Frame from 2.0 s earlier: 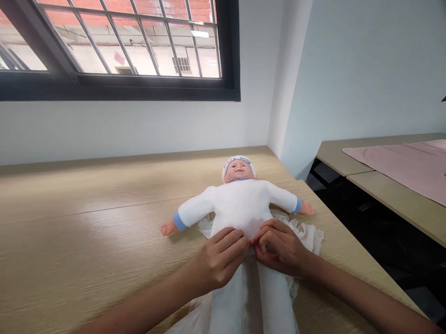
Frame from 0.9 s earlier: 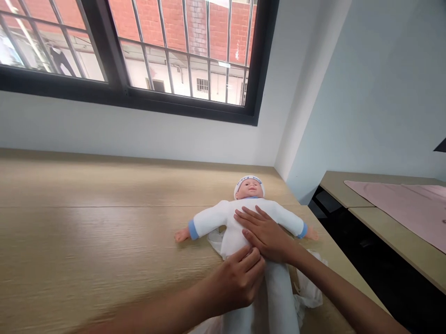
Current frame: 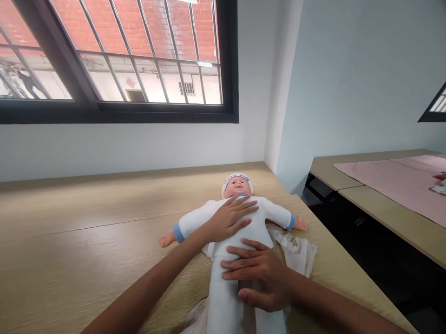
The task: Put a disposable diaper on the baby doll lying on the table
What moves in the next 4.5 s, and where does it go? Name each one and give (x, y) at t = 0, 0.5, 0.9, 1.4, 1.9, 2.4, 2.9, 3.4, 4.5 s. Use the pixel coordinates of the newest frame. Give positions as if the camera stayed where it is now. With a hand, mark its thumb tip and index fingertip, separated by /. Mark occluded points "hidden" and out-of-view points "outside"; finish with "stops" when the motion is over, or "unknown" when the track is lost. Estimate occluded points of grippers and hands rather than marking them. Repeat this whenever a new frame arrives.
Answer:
left hand: (249, 222)/(259, 208) (253, 270)/(265, 246) (255, 302)/(268, 263) (248, 283)/(269, 261) (248, 284)/(267, 263) (245, 281)/(267, 264) (243, 282)/(265, 264) (243, 283)/(264, 266) (237, 238)/(195, 233)
right hand: (239, 303)/(223, 282) (261, 262)/(255, 257) (264, 248)/(257, 240) (270, 248)/(257, 247) (271, 250)/(257, 249) (271, 252)/(257, 252) (269, 253)/(258, 255) (268, 254)/(259, 257) (228, 255)/(223, 248)

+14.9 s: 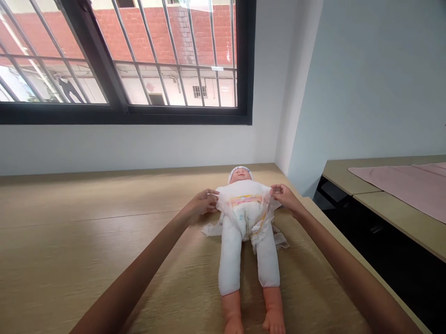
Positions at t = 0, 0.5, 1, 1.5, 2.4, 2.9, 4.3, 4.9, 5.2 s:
white disposable diaper: (246, 212) (247, 216) (247, 214) (248, 212) (254, 214) (256, 214) (237, 212) stops
left hand: (222, 202)/(220, 200) (243, 217)/(237, 217) (223, 204)/(217, 210) (232, 203)/(224, 205) (237, 201)/(234, 196) (247, 210)/(247, 208) (270, 213)/(268, 218) (274, 215)/(272, 215) (274, 215)/(271, 215)
right hand: (268, 194)/(269, 191) (254, 206)/(252, 206) (271, 196)/(271, 199) (264, 198)/(264, 190) (285, 252)/(285, 239) (277, 216)/(280, 215) (273, 223)/(273, 216) (277, 233)/(276, 219) (276, 232)/(270, 219)

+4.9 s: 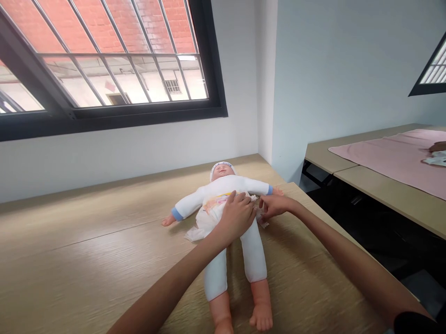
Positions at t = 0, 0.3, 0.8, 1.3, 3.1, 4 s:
white disposable diaper: (217, 212) (217, 212) (216, 212) (211, 213) (224, 222) (224, 222)
left hand: (256, 208)/(255, 208) (256, 208)/(254, 208) (256, 208)/(256, 206) (250, 211)/(253, 211) (240, 206)/(241, 205) (237, 199)/(235, 204)
right hand: (263, 225)/(261, 211) (262, 224)/(256, 211) (261, 214)/(249, 194) (256, 204)/(246, 191) (249, 203)/(250, 204) (250, 194)/(252, 196)

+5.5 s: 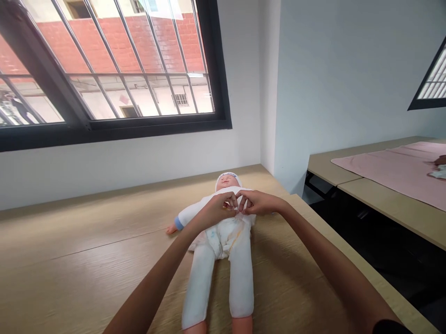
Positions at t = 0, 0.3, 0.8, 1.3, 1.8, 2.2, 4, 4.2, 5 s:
baby doll in white suit: (224, 218) (224, 218) (224, 218) (224, 218) (224, 218) (224, 218) (237, 220) stops
white disposable diaper: (223, 232) (224, 233) (224, 233) (223, 233) (223, 232) (223, 231) (238, 226) (238, 224) (229, 235)
right hand: (245, 212)/(235, 206) (250, 214)/(240, 209) (244, 218)/(238, 221) (248, 214)/(240, 217) (246, 220)/(238, 219) (243, 220)/(240, 220) (255, 208)/(252, 198) (241, 220)/(236, 207) (225, 235)/(218, 232)

